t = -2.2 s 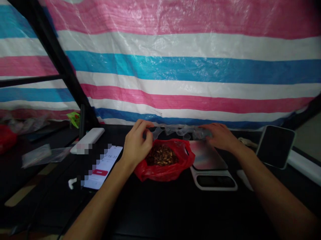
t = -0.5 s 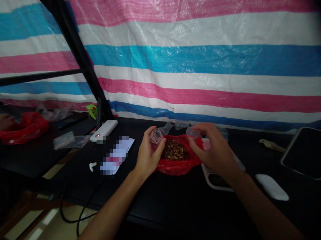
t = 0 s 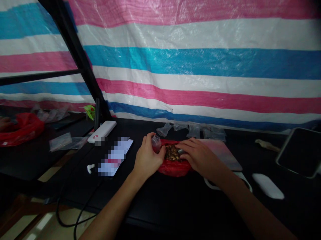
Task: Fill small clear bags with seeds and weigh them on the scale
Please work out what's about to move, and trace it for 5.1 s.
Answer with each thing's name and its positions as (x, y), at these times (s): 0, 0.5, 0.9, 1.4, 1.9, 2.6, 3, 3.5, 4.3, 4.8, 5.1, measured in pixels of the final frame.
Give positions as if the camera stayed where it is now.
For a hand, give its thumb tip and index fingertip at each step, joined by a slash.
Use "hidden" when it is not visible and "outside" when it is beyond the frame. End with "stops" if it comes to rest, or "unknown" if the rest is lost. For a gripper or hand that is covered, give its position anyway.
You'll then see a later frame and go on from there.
small clear zip bag: (156, 143) (159, 143) (157, 142) (155, 140) (163, 149) (161, 151) (162, 150) (146, 140) (150, 141) (160, 148) (162, 150)
small clear plastic scoop cup: (181, 152) (175, 154) (174, 155) (174, 152) (173, 147) (171, 148) (173, 145) (179, 146) (172, 152) (171, 145) (169, 148)
left hand: (163, 145)/(157, 134) (167, 146)/(162, 134) (168, 144)/(162, 134) (158, 142)/(157, 131) (171, 153)/(169, 142) (176, 157)/(171, 141) (174, 155)/(169, 139) (155, 137)/(151, 135) (158, 137)/(156, 141) (164, 149)/(164, 142) (169, 152)/(168, 144)
right hand: (184, 153)/(175, 149) (175, 157)/(168, 152) (176, 157)/(167, 151) (175, 156)/(167, 147) (175, 151)/(169, 141) (178, 152)/(171, 146) (182, 149)/(172, 140) (183, 151)/(175, 145) (174, 156)/(168, 150) (176, 150)/(172, 142) (176, 153)/(165, 147)

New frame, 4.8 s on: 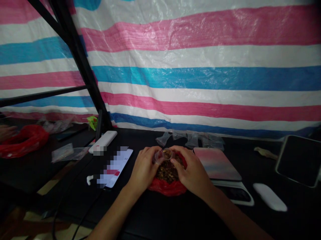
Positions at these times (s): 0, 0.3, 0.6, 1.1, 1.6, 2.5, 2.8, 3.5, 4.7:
small clear zip bag: (159, 157) (160, 159) (160, 161) (161, 161) (148, 154) (143, 158) (146, 160) (148, 159) (151, 161)
small clear plastic scoop cup: (169, 154) (166, 157) (166, 158) (167, 158) (169, 169) (175, 170) (169, 168) (171, 165) (174, 157)
left hand: (162, 158)/(162, 151) (167, 161)/(166, 153) (170, 163)/(166, 156) (173, 164)/(167, 154) (157, 152)/(152, 149) (153, 164)/(150, 161) (158, 164)/(154, 164) (160, 159)/(156, 158) (159, 159)/(155, 158)
right hand: (174, 158)/(169, 151) (173, 162)/(162, 156) (172, 162)/(163, 154) (174, 160)/(164, 154) (175, 170)/(165, 167) (180, 175)/(171, 170) (174, 174)/(167, 165) (174, 172)/(166, 164) (177, 161)/(173, 156)

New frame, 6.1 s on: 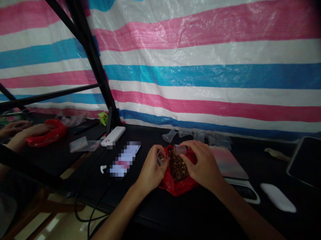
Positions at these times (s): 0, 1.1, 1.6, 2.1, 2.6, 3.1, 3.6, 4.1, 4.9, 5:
small clear zip bag: (161, 157) (186, 151) (219, 155) (225, 158) (222, 157) (216, 154) (187, 161) (185, 162) (213, 151) (214, 151)
small clear plastic scoop cup: (180, 150) (176, 158) stops
left hand: (168, 158)/(166, 153) (164, 163)/(155, 135) (160, 155)/(159, 139) (156, 152)/(156, 138) (153, 150)/(154, 138) (155, 150)/(156, 138) (157, 151)/(158, 140) stops
right hand: (183, 154)/(180, 148) (189, 154)/(186, 145) (228, 161)/(213, 148) (241, 154)/(228, 145) (229, 164)/(215, 144) (214, 158)/(209, 149) (190, 166)/(179, 152) (187, 164)/(176, 151) (213, 154)/(205, 142) (218, 154)/(209, 140)

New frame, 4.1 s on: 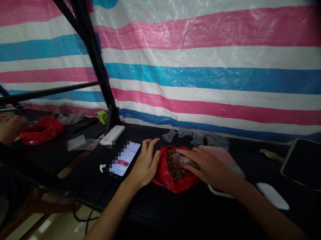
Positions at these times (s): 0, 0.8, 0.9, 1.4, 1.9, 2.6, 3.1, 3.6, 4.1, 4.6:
small clear zip bag: (185, 161) (212, 151) (213, 152) (218, 155) (218, 155) (217, 152) (226, 143) (179, 145) (178, 148) (176, 149)
left hand: (158, 151)/(159, 139) (159, 152)/(160, 141) (159, 152)/(160, 141) (159, 152)/(161, 141) (157, 150)/(158, 140) (152, 147)/(153, 137) (157, 147)/(159, 142) (182, 135)/(183, 134) (179, 143)/(179, 141) (175, 141)/(176, 141)
right hand: (186, 164)/(176, 151) (212, 154)/(205, 143) (217, 154)/(209, 141) (234, 152)/(222, 138) (224, 154)/(221, 132) (212, 156)/(210, 137) (216, 144)/(219, 131) (179, 143)/(180, 137) (186, 142)/(184, 137) (185, 143)/(183, 134)

